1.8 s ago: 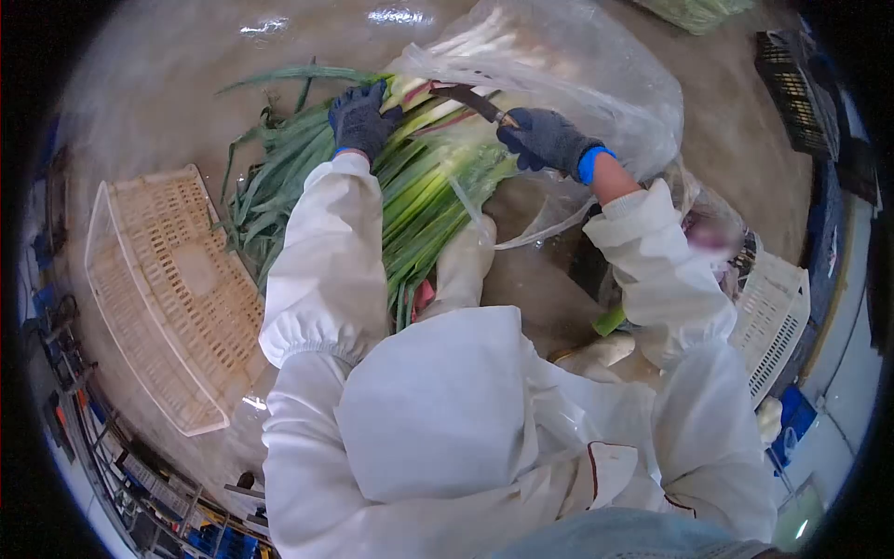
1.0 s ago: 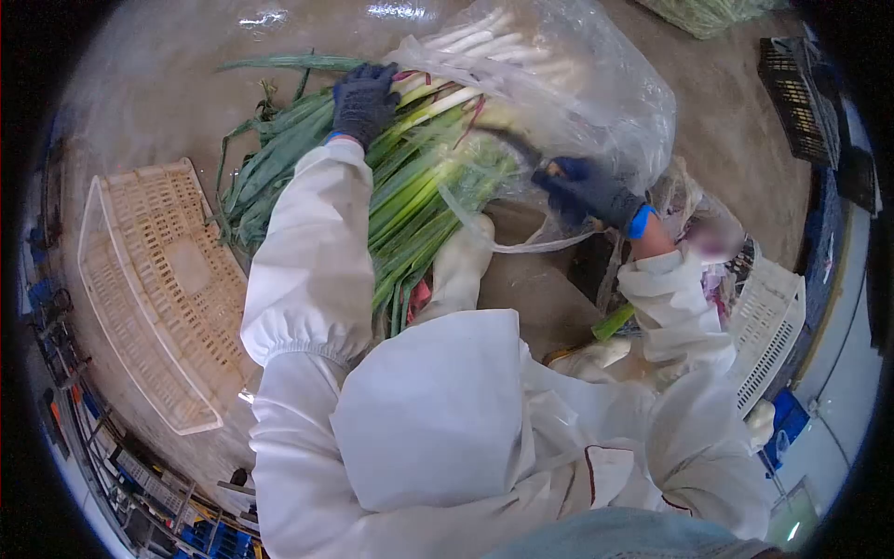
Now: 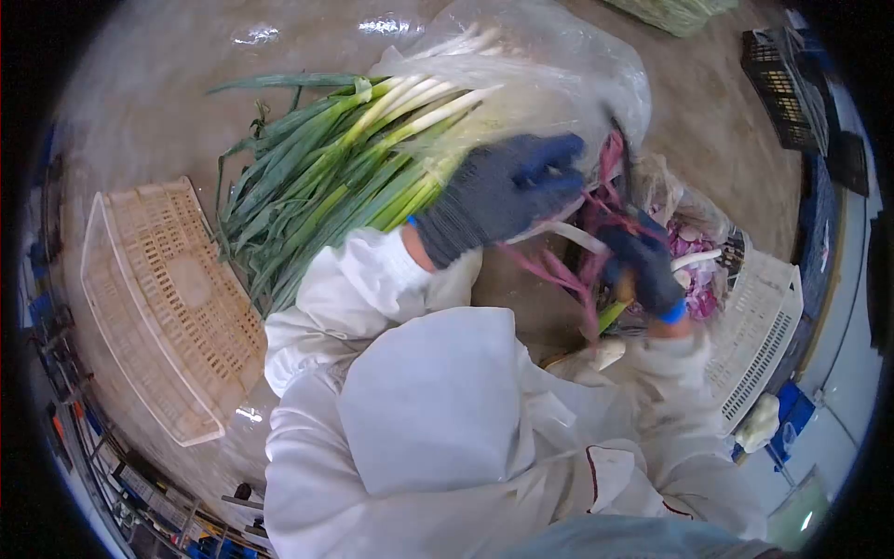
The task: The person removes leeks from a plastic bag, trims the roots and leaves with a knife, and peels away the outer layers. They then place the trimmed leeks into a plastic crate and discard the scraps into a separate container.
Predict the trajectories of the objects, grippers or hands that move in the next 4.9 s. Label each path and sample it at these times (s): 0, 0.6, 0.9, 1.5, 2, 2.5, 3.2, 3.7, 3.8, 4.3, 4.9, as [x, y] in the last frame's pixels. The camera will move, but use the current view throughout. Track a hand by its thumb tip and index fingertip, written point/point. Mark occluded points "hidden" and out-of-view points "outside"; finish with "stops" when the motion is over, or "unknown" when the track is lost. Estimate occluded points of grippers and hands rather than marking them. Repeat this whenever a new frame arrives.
curved knife with wooden handle: [627, 189] [742, 248] [548, 99] [610, 54] [612, 73] [616, 93] [603, 85] [591, 102] [594, 102] [630, 69] [791, 302]
red binding string: [587, 231] [689, 314] stops
clear plastic bag: [538, 91] [538, 91] [538, 91] [524, 75] [528, 85] [530, 92] [532, 97] [530, 102] [534, 103] [526, 95] [554, 81]
bunch of leeks with roots and leaves: [366, 123] [380, 125] [387, 184] [398, 142] [387, 127] [405, 167] [374, 116] [381, 121] [380, 122] [324, 152] [409, 185]
left hand: [556, 175]/[559, 143] [404, 136]/[390, 117] [407, 191]/[403, 169] [422, 159]/[421, 140] [417, 148]/[405, 97] [421, 171]/[423, 151] [398, 118]/[391, 94] [409, 141]/[414, 107] [407, 140]/[408, 105] [359, 162]/[347, 125] [498, 226]/[508, 171]
right hand: [620, 240]/[610, 219] [710, 284]/[719, 267] [558, 125]/[564, 99] [600, 75]/[604, 56] [602, 99]/[609, 80] [604, 119]/[612, 99] [592, 111]/[603, 88] [583, 126]/[593, 104] [586, 127]/[597, 103] [613, 93]/[625, 77] [779, 308]/[770, 281]

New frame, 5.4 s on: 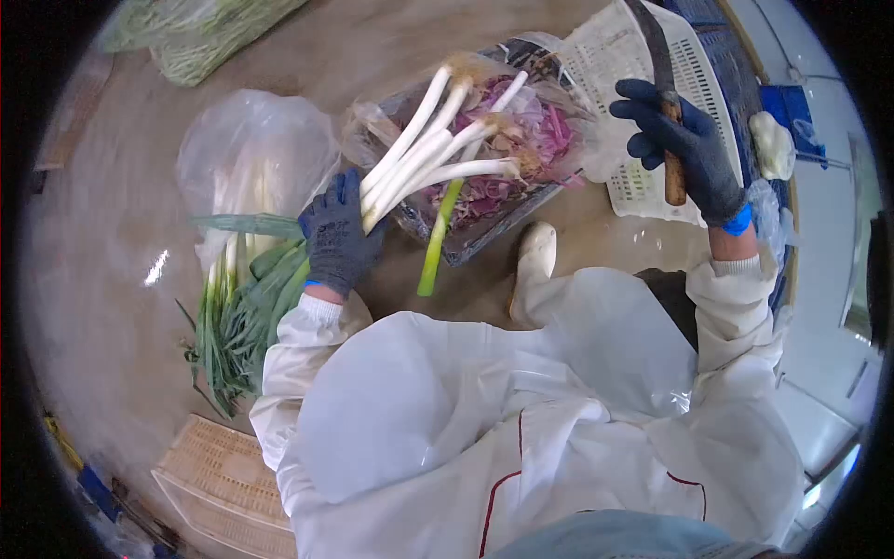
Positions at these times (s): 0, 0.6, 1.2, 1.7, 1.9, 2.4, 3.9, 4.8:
curved knife with wooden handle: [666, 87] [531, 52] [592, 84] [588, 120] hidden hidden [584, 186] [584, 186]
bunch of leeks with roots and leaves: [342, 231] [372, 188] [310, 198] stops
single trimmed leek: [458, 179] [458, 179] [476, 182] [419, 136] [374, 42] [758, 265] [666, 292] [679, 305]
left hand: [380, 222]/[353, 171] [442, 167]/[434, 105] [473, 169]/[469, 126] [457, 178]/[445, 135] [407, 97]/[412, 19] [682, 317]/[845, 263] [681, 401]/[686, 356] [645, 336]/[643, 327]
right hand: [651, 110]/[627, 93] [522, 80]/[528, 67] [568, 92]/[560, 76] [571, 117]/[556, 107] [548, 166]/[548, 148] [858, 295]/[840, 211] [759, 124]/[709, 95] [765, 146]/[716, 104]

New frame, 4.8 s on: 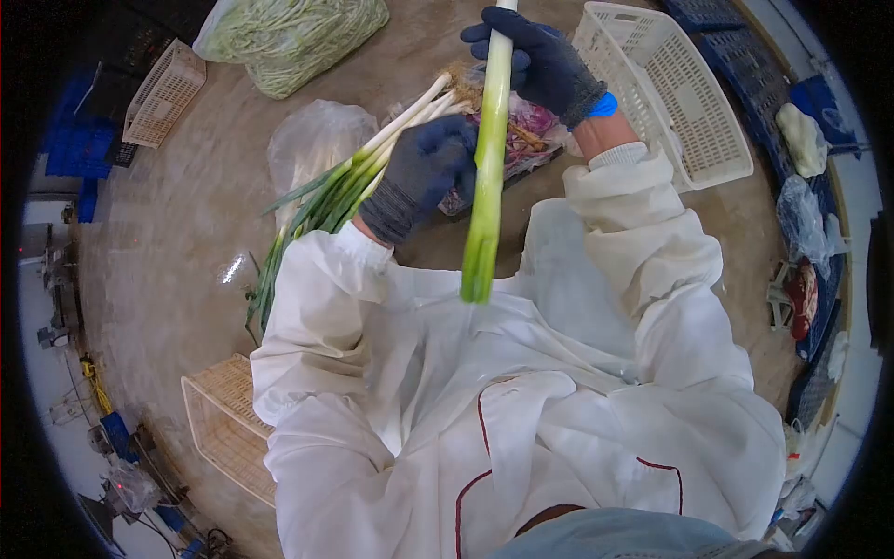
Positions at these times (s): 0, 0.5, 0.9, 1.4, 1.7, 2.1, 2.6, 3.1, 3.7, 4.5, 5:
single trimmed leek: [493, 126] [472, 111] [481, 117] [504, 85] [493, 81] [487, 72] [434, 80] [386, 66] [409, 74] [436, 94] [430, 91]
pale green leek skin: hidden hidden hidden [456, 96] [455, 86] [496, 65] [584, 29] [482, 142] stops
left hand: [467, 143]/[478, 147] [475, 153]/[465, 146] [449, 133]/[453, 141] [426, 114]/[431, 117] [415, 93]/[411, 97] [465, 133]/[461, 119] [415, 123]/[409, 112] [356, 124]/[352, 110] [388, 111]/[381, 81] [410, 116]/[429, 121] [414, 126]/[402, 96]
right hand: [492, 22]/[468, 25] [492, 25]/[464, 29] [510, 15]/[468, 19] [536, 78]/[511, 54] [527, 67]/[510, 51] [514, 33]/[495, 11] [587, 10]/outside [508, 54]/[502, 51] [481, 29]/[459, 21] [482, 26]/[469, 32] [477, 43]/[466, 37]

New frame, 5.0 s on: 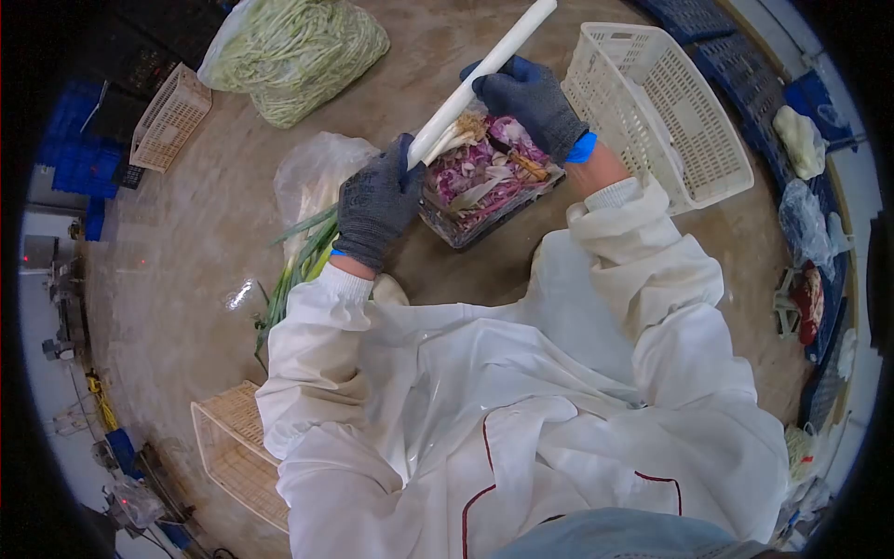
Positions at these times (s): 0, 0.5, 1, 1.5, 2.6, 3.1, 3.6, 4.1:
single trimmed leek: [433, 131] [433, 134] [463, 157] [399, 138] [396, 129] [397, 126] [402, 130] [404, 133]
left hand: [419, 167]/[406, 136] [422, 170]/[411, 137] [435, 216]/[455, 214] [381, 177]/[377, 158] [363, 165]/[364, 117] [368, 172]/[366, 122] [370, 173]/[371, 123] [379, 173]/[378, 128]
right hand: [477, 81]/[467, 75] [467, 88]/[461, 90] [509, 67]/[504, 47] [537, 110]/[530, 98] [538, 45]/[512, 47] [537, 48]/[511, 41] [537, 54]/[511, 49] [533, 51]/[508, 49]

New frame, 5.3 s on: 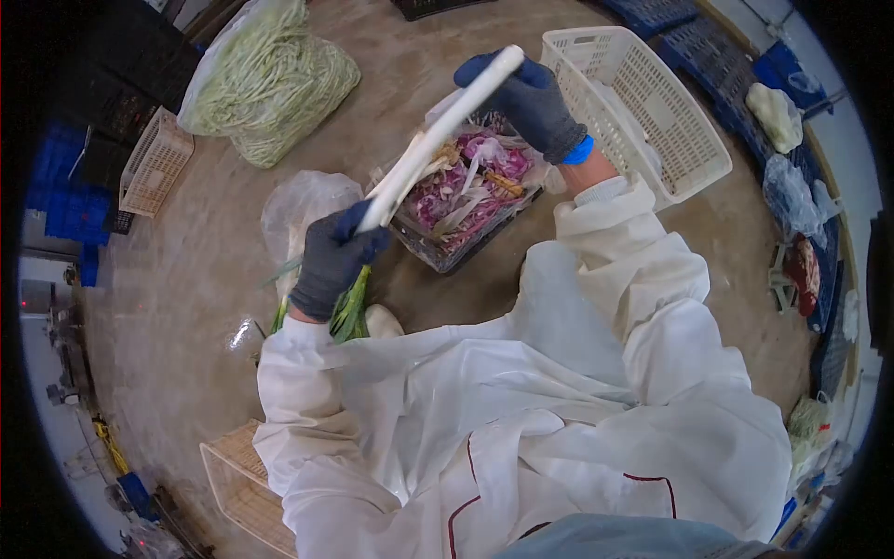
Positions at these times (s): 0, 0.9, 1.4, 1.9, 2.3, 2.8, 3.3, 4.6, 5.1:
single trimmed leek: [395, 186] [351, 181] [340, 175] [361, 189] [358, 191] [359, 202] [341, 193] [448, 150] [485, 116]
thin white leek skin: [446, 106] [476, 172] stops
left hand: [381, 237]/[380, 210] [304, 225]/[310, 178] [313, 220]/[308, 177] [348, 233]/[341, 199] [346, 241]/[341, 212] [353, 237]/[346, 208] [345, 234]/[351, 212] [448, 219]/[426, 218] [445, 256]/[438, 260]
right hand: [491, 74]/[470, 68] [480, 75]/[453, 87] [482, 74]/[454, 72] [490, 79]/[472, 60] [507, 109]/[492, 100] [467, 94]/[465, 82] [469, 118]/[457, 94] [447, 87]/[437, 99] [516, 39]/[515, 57]

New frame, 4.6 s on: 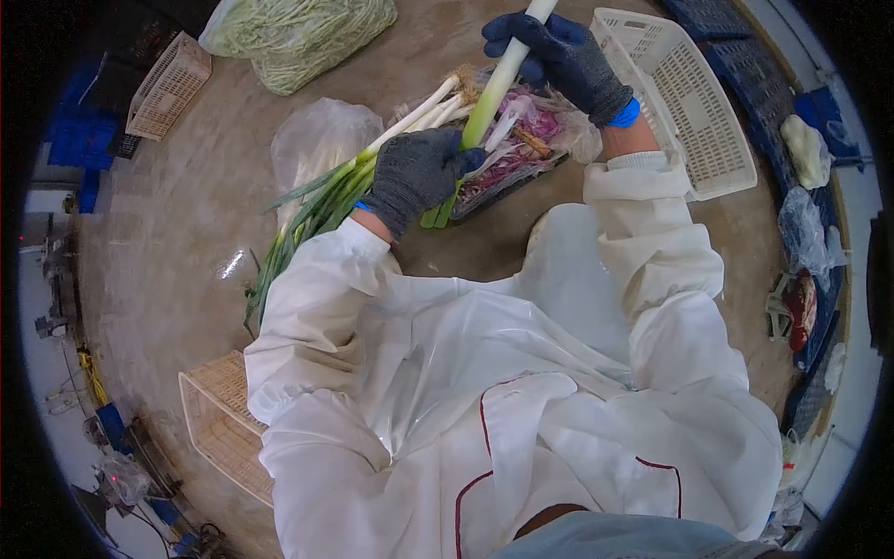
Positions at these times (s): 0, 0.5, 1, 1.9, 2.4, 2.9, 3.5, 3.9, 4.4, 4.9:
single trimmed leek: [497, 87] [535, 66] [549, 34] [531, 68] [530, 79] [534, 84] [497, 92] [211, 361] [270, 452] hidden
small pale green leek scrap: hidden [495, 176] [518, 220] stops
left hand: [482, 158]/[457, 154] [470, 196]/[462, 199] [482, 99]/[455, 58] [443, 117]/[460, 132] [447, 115]/[466, 150] [468, 152]/[461, 141] [466, 153]/[465, 119] [232, 385]/[211, 371] [288, 437]/[284, 439] [300, 209]/[288, 193]
right hand: [511, 23]/[496, 34] [582, 0]/[577, 17] [570, 8]/[541, 6] [605, 5]/[581, 2] [583, 7]/[571, 16] [565, 25]/[557, 27] [532, 39]/[521, 29] [573, 40]/[557, 22] [522, 79]/[500, 62] [516, 123]/[525, 116]

